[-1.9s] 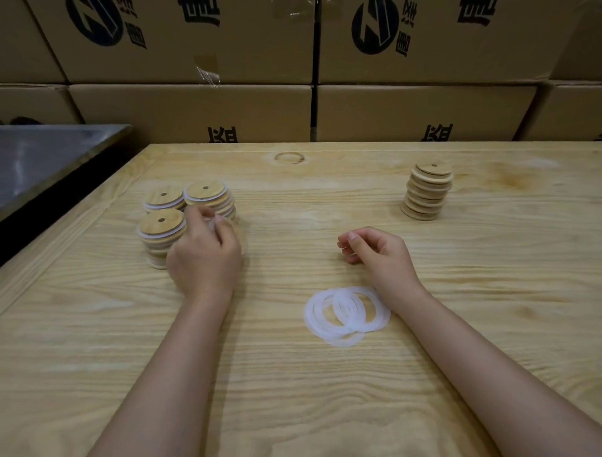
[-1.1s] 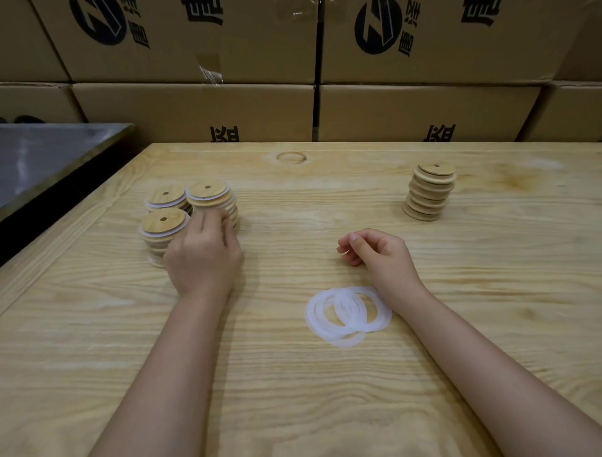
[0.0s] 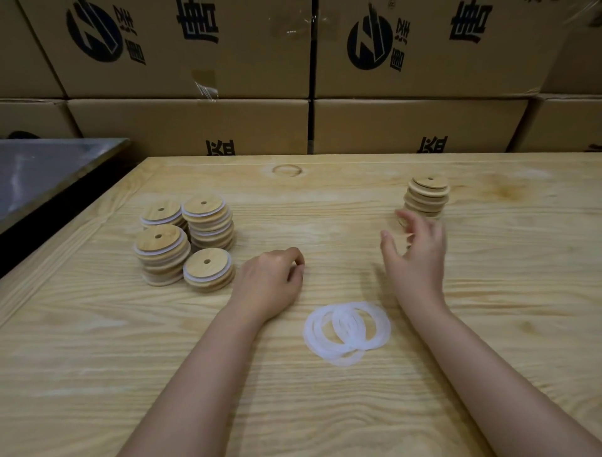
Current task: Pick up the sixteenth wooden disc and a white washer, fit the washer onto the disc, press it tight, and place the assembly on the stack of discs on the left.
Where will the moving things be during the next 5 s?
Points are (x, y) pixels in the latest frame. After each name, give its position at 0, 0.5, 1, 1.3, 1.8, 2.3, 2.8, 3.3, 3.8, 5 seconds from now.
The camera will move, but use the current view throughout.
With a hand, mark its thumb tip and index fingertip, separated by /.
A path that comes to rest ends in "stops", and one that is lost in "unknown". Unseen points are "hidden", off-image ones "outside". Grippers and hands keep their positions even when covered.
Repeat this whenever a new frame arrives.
wooden disc with center hole: (430, 183) (428, 184) (439, 186) (354, 227) (304, 251) (309, 255) (312, 258) (322, 265) stops
white ring washer: hidden hidden hidden hidden (329, 331) (324, 309) (321, 276) (322, 264) stops
left hand: (301, 260)/(302, 259) (300, 260)/(300, 260) (301, 259)/(300, 261) (305, 228)/(318, 241) (301, 246)/(308, 243) (308, 250)/(307, 231) (308, 250)/(315, 232) (320, 255)/(326, 235) (309, 248)/(306, 249) (303, 248)/(299, 253)
right hand: (384, 232)/(393, 211) (410, 195)/(433, 180) (418, 192)/(447, 175) (333, 241)/(361, 216) (320, 309)/(324, 296) (321, 292)/(328, 290) (325, 257)/(329, 255) (331, 248)/(334, 246) (335, 247)/(335, 245) (336, 249)/(336, 251)

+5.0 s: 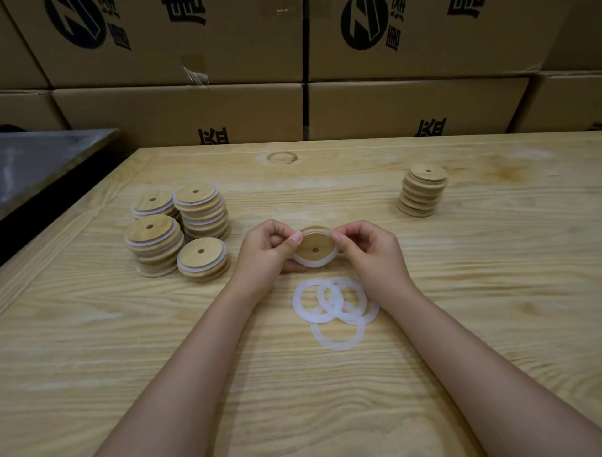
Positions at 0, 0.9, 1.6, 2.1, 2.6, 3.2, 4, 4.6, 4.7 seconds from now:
wooden disc with center hole: (315, 247) (308, 242) (306, 240) (307, 237) (315, 235) (307, 235) (304, 231) (311, 229) (311, 232)
white ring washer: (315, 248) (308, 243) (307, 238) (308, 236) (315, 234) (307, 233) (305, 229) (311, 228) (311, 232)
left hand: (299, 235)/(295, 240) (292, 231)/(299, 227) (285, 230)/(294, 227) (290, 229)/(295, 223) (303, 232)/(304, 219) (291, 231)/(296, 220) (288, 229)/(295, 219) (301, 231)/(296, 221) (306, 229)/(299, 222)
right hand: (333, 235)/(333, 237) (333, 243)/(331, 247) (327, 246)/(330, 249) (322, 245)/(325, 248) (332, 243)/(335, 245) (326, 240)/(327, 244) (323, 243)/(327, 243) (324, 242)/(327, 245) (324, 244)/(329, 247)

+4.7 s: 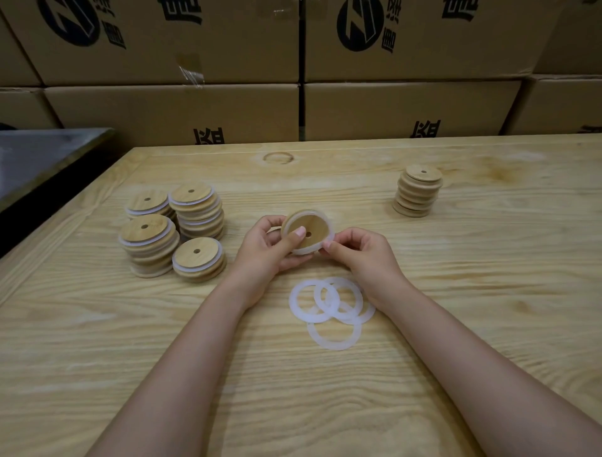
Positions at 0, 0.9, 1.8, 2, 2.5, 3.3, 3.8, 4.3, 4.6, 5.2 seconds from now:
wooden disc with center hole: (308, 232) (300, 232) (300, 234) (300, 234) (306, 232) (300, 235) (298, 244) (299, 249) (303, 248) (300, 242)
white ring washer: (308, 232) (301, 232) (301, 234) (300, 234) (306, 232) (301, 235) (298, 244) (299, 245) (304, 244) (300, 240)
left hand: (303, 229)/(296, 221) (293, 224)/(295, 220) (291, 231)/(293, 226) (293, 233)/(293, 225) (301, 233)/(298, 223) (295, 230)/(289, 209) (292, 220)/(306, 234) (301, 210)/(319, 249) (303, 211)/(317, 251) (282, 210)/(313, 240)

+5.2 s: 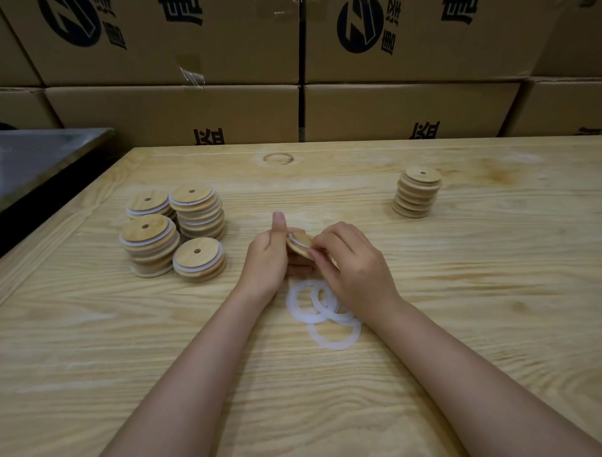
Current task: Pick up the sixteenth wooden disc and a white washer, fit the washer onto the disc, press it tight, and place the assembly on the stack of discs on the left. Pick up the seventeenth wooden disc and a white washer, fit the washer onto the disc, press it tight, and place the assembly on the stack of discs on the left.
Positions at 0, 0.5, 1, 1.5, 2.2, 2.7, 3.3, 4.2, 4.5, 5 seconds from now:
wooden disc with center hole: (300, 242) (304, 244) (309, 239) (309, 241) (192, 238) (202, 241) (196, 243) stops
white ring washer: (300, 240) (303, 243) (309, 240) (309, 240) (192, 238) (202, 244) (196, 245) stops
wooden disc with center hole: (422, 175) (422, 175) (422, 175) (422, 175) (422, 175) (422, 175) (422, 175) (419, 174) (423, 167) (310, 222)
left hand: (282, 210)/(313, 240) (290, 218)/(314, 239) (288, 221)/(306, 214) (307, 237)/(310, 214) (172, 229)/(163, 221) (184, 236)/(179, 227) (288, 244)/(292, 242) (284, 244)/(289, 245) (284, 245)/(289, 245) (291, 207)/(305, 235)
right hand: (318, 242)/(318, 245) (317, 240)/(318, 248) (329, 235)/(324, 229) (329, 237)/(331, 238) (335, 233)/(329, 239) (334, 234)/(327, 240) (351, 223)/(349, 221) (406, 187)/(433, 173) (420, 171)/(436, 164) (322, 243)/(320, 226)

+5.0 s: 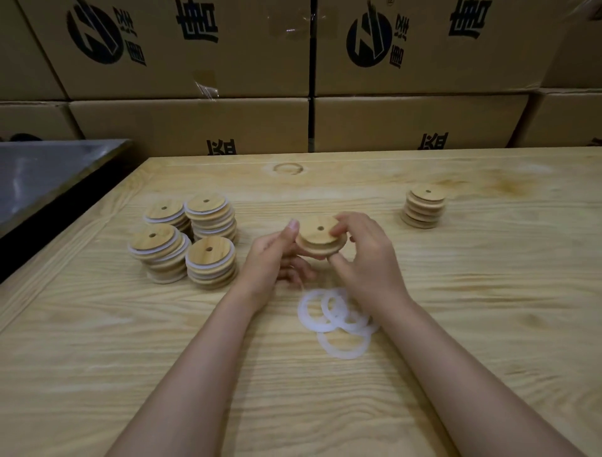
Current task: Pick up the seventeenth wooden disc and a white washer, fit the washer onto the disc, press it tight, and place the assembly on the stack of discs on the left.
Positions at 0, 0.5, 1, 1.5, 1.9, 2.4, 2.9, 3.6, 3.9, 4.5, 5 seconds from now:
wooden disc with center hole: (321, 233) (308, 238) (312, 244) (317, 252) (319, 252) (316, 254) (318, 255) (319, 253) stops
white ring washer: (345, 309) (346, 310) (331, 276) (325, 255) (321, 255) stops
left hand: (302, 217)/(315, 244) (301, 240)/(309, 240) (309, 244)/(306, 220) (319, 245)/(318, 228) (315, 241)/(308, 238) (308, 237)/(305, 239) (303, 237)/(302, 241) (304, 236)/(305, 238) (305, 235)/(305, 241) (302, 237)/(302, 241) (298, 237)/(309, 225)
right hand: (332, 253)/(330, 236) (329, 302)/(326, 285) (332, 257)/(337, 254) (331, 241)/(335, 240) (328, 243)/(333, 239) (327, 244)/(332, 242) (333, 241)/(333, 240) stops

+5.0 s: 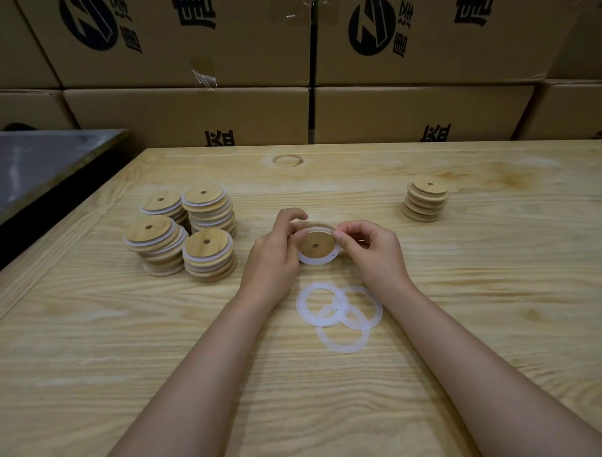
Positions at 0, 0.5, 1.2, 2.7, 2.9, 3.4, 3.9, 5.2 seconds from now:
white ring washer: (318, 245) (318, 245) (314, 237) (310, 235) (311, 235) (310, 233) (315, 232) (310, 236)

